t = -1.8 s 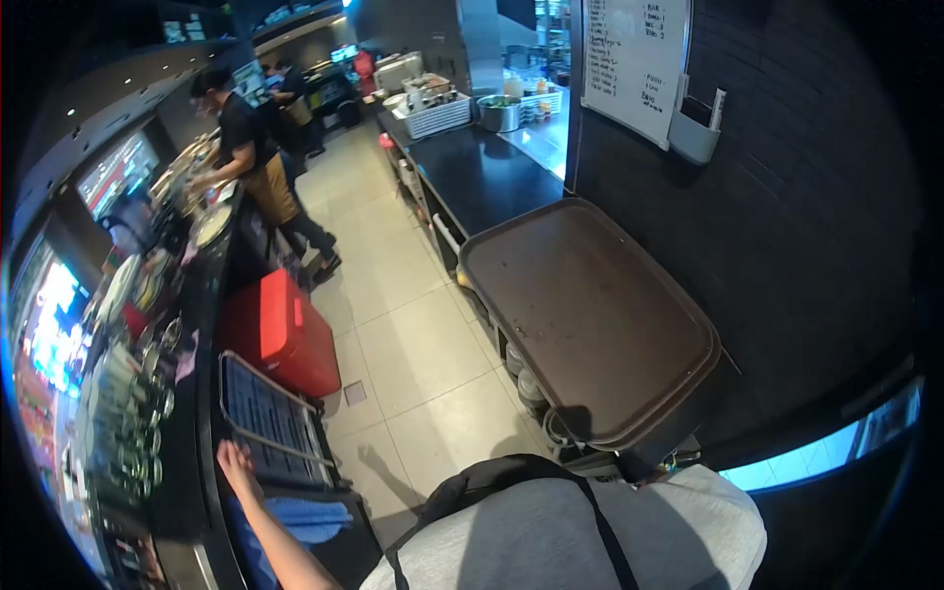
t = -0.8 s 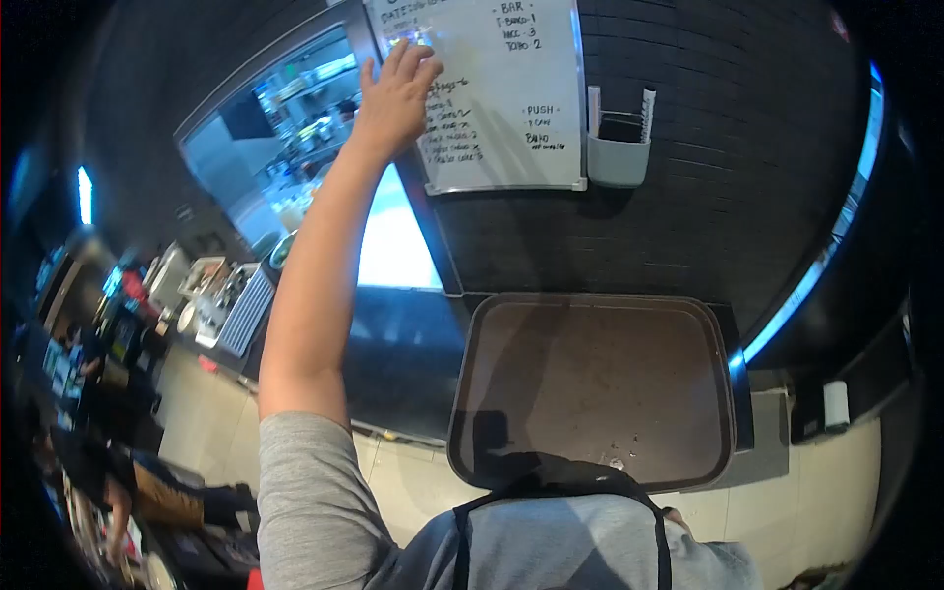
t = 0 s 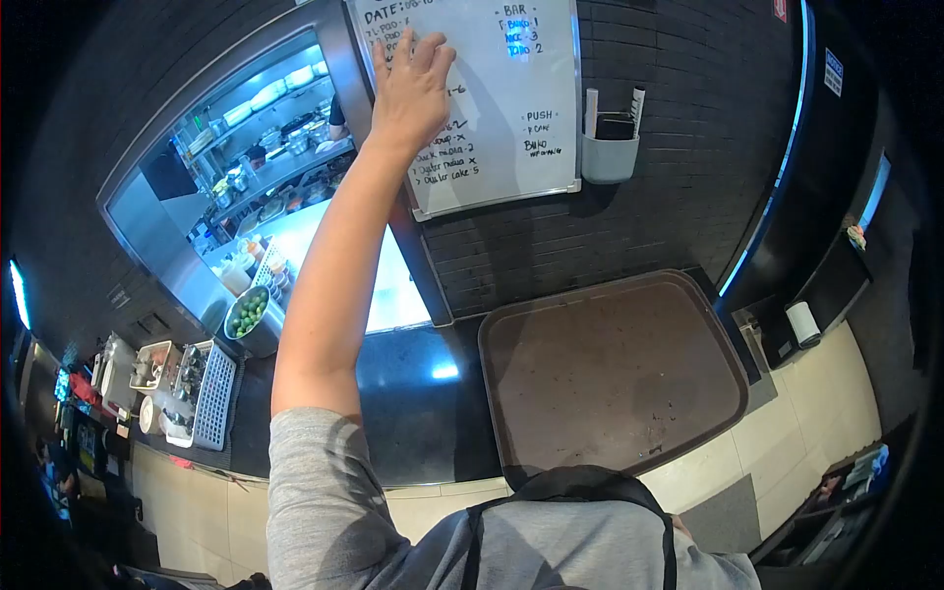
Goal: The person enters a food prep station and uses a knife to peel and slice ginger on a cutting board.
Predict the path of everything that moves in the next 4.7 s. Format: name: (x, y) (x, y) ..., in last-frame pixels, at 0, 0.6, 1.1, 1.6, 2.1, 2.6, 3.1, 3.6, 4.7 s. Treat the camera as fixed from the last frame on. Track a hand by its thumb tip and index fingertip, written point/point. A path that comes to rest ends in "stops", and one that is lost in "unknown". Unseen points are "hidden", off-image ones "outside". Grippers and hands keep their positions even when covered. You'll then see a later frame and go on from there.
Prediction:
black swinging door with narrow window: (789, 155) (789, 155) (789, 155) (789, 155) (797, 181) (784, 155) (762, 127) (708, 100) hidden
left hand: (434, 82)/(451, 52) (445, 79)/(461, 48) (821, 280)/(859, 290) unknown
right hand: (646, 522)/(647, 526) (653, 524)/(654, 527) (691, 525)/(692, 529) (749, 567)/(747, 567) (808, 413)/(807, 417) (815, 364)/(816, 371) (762, 206)/(755, 209) (722, 163)/(717, 166) (613, 159)/(616, 161)

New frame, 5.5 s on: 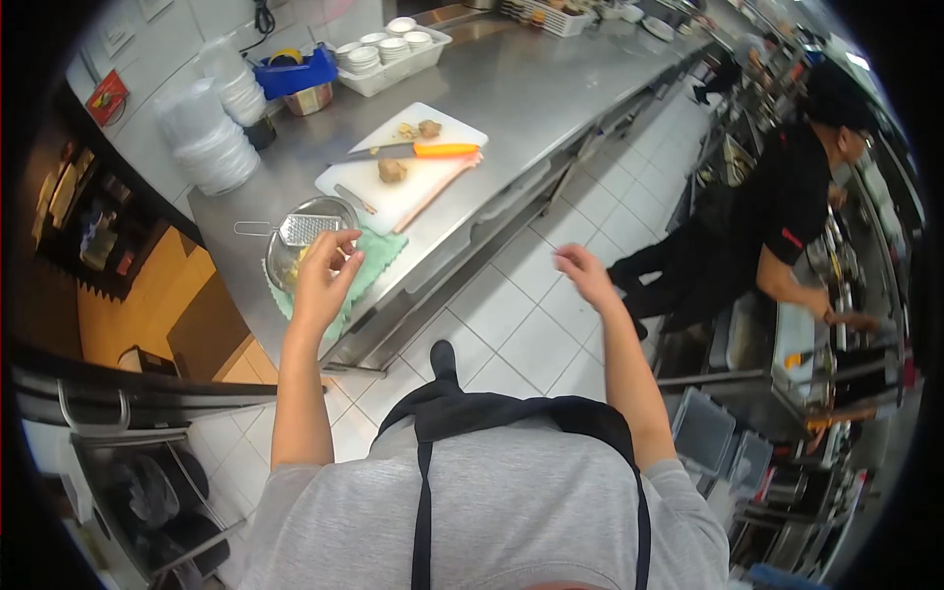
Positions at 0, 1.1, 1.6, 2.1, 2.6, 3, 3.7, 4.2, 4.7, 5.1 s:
orange-handled knife: (410, 150) (426, 143) (427, 135) (418, 156) (414, 161) (409, 158) (413, 157) (404, 160) (414, 145) (416, 157)
left hand: (363, 257)/(360, 237) (402, 134)/(402, 121) (398, 165)/(387, 153) (388, 163)/(378, 165) (391, 164)/(380, 164) (390, 162)/(379, 164) (387, 161)/(381, 166) (388, 163)/(382, 167) (379, 162)/(376, 166) (379, 162)/(376, 167)
right hand: (560, 263)/(559, 259) (465, 154)/(458, 141) (451, 145)/(442, 140) (457, 158)/(443, 156) (453, 166)/(439, 161) (437, 155)/(426, 159) (452, 160)/(439, 157) (434, 158)/(422, 161) (446, 148)/(433, 149) (454, 158)/(441, 161)

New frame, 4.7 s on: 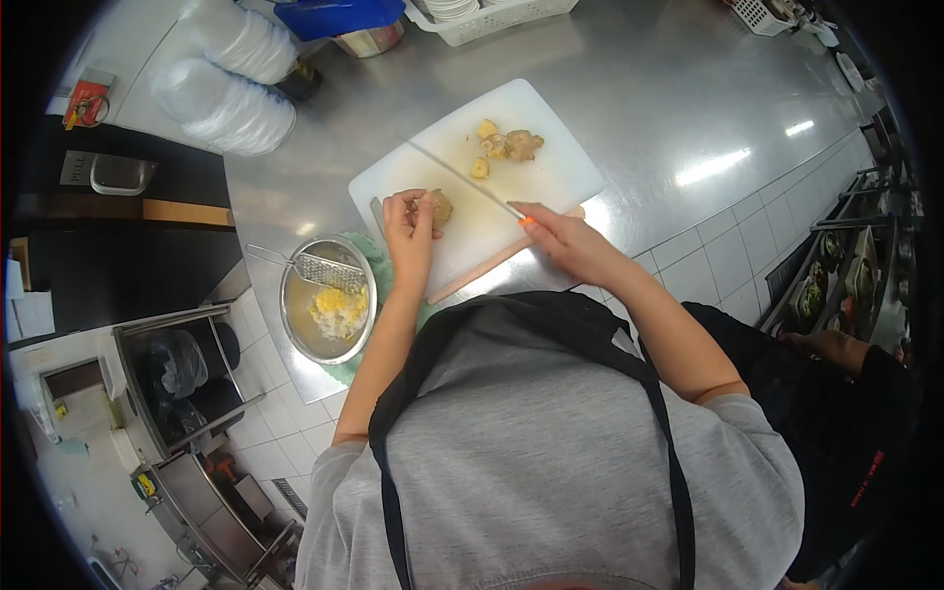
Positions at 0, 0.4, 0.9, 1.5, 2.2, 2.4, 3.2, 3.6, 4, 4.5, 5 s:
orange-handled knife: (484, 190) (476, 223) (472, 227) (467, 221) (432, 194) (457, 212) (478, 217) (479, 224) (467, 218) (459, 188) (470, 215)
right hand: (526, 227)/(511, 208) (527, 263)/(513, 242) (528, 266)/(513, 242) (518, 256)/(505, 237) (463, 214)/(455, 203) (482, 231)/(473, 220) (520, 245)/(505, 228) (529, 265)/(517, 243) (509, 257)/(501, 237) (496, 222)/(489, 218) (500, 248)/(493, 234)

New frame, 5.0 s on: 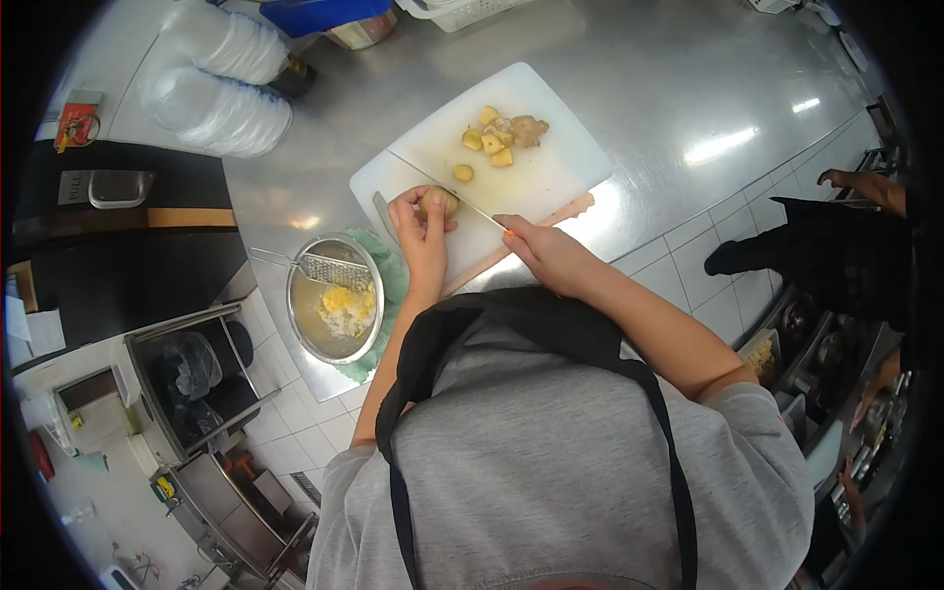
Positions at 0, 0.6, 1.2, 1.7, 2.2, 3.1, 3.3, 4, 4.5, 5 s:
orange-handled knife: (475, 208) (467, 174) (496, 189) (492, 221) (476, 206) (488, 206) (467, 192) (484, 217) (461, 187) (476, 206)
right hand: (507, 241)/(499, 226) (513, 221)/(500, 191) (538, 242)/(528, 204) (549, 269)/(533, 237) (529, 247)/(514, 218) (539, 233)/(524, 215) (515, 221)/(501, 205) (533, 265)/(522, 233) (500, 214)/(489, 198) (524, 242)/(511, 224)

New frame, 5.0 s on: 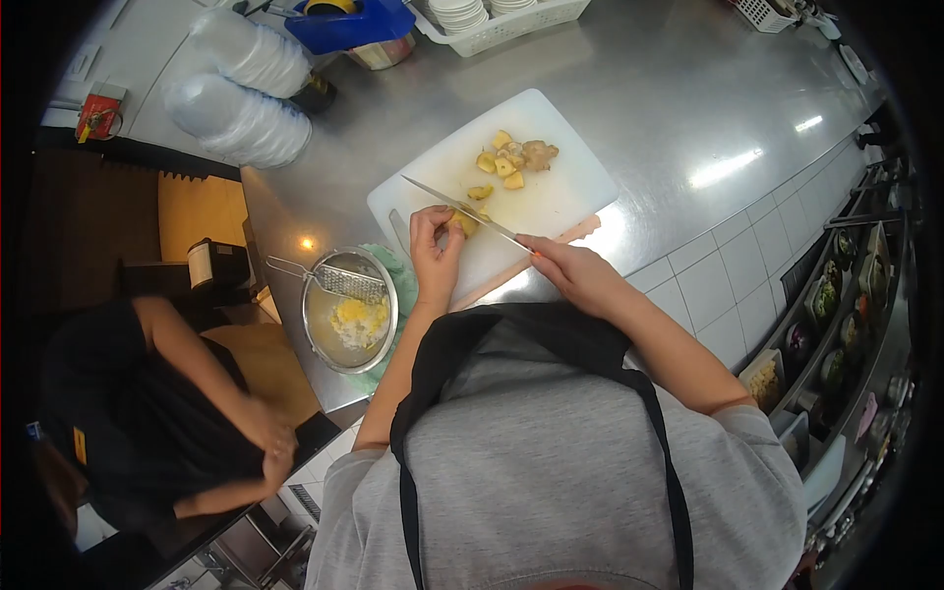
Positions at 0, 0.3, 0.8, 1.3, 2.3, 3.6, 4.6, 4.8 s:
round piece of ginger: (462, 221) (464, 221) (463, 221) (455, 220) (449, 224) (445, 221) stops
right hand: (534, 259)/(522, 242) (525, 238)/(513, 225) (525, 236)/(512, 223) (550, 278)/(536, 256) (538, 274)/(526, 253) (534, 269)/(521, 248) (536, 278)/(523, 254) (534, 283)/(522, 256)

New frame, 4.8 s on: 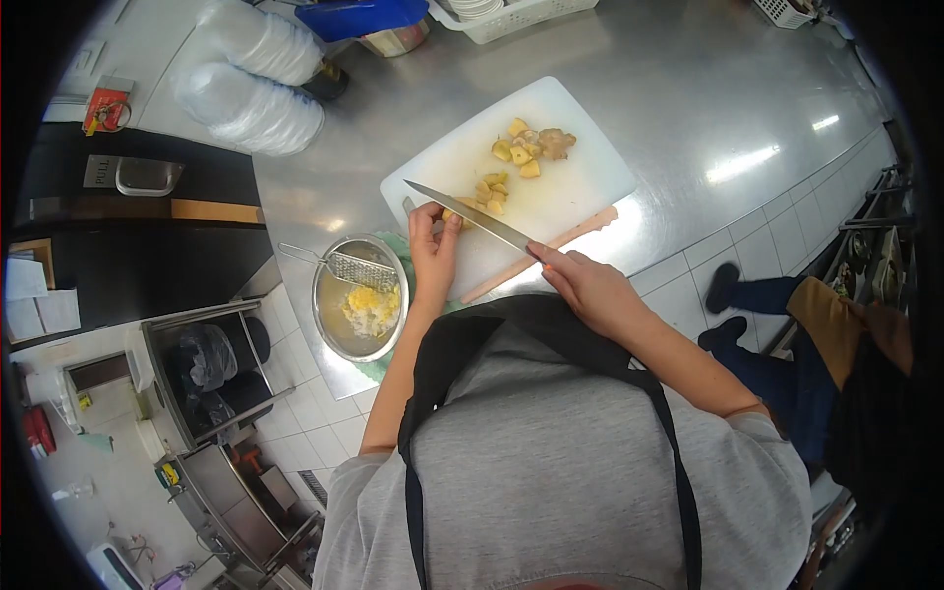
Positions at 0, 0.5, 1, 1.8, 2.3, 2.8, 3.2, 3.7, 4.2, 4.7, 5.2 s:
orange-handled knife: (496, 229) (504, 231) (492, 227) (525, 203) (538, 209) (535, 239) (527, 231) (525, 232) (507, 215) (526, 238) (511, 222)
round piece of ginger: (454, 214) (453, 218) (447, 222) (454, 209) (474, 203) (455, 197) (456, 198) (463, 206) (471, 210) stops
left hand: (457, 216)/(448, 209) (467, 219)/(453, 210) (457, 224)/(442, 214) (455, 211)/(441, 197) (480, 209)/(464, 187) (456, 202)/(445, 193) (458, 202)/(446, 191) (472, 212)/(452, 197) (479, 218)/(459, 200) (471, 223)/(453, 208) (470, 223)/(454, 207)
right hand: (549, 274)/(537, 247) (557, 278)/(545, 251) (542, 266)/(530, 244) (573, 247)/(561, 223) (588, 260)/(575, 232) (588, 290)/(575, 261) (578, 281)/(568, 250) (577, 284)/(565, 255) (560, 262)/(547, 237) (581, 289)/(569, 261) (564, 263)/(550, 243)

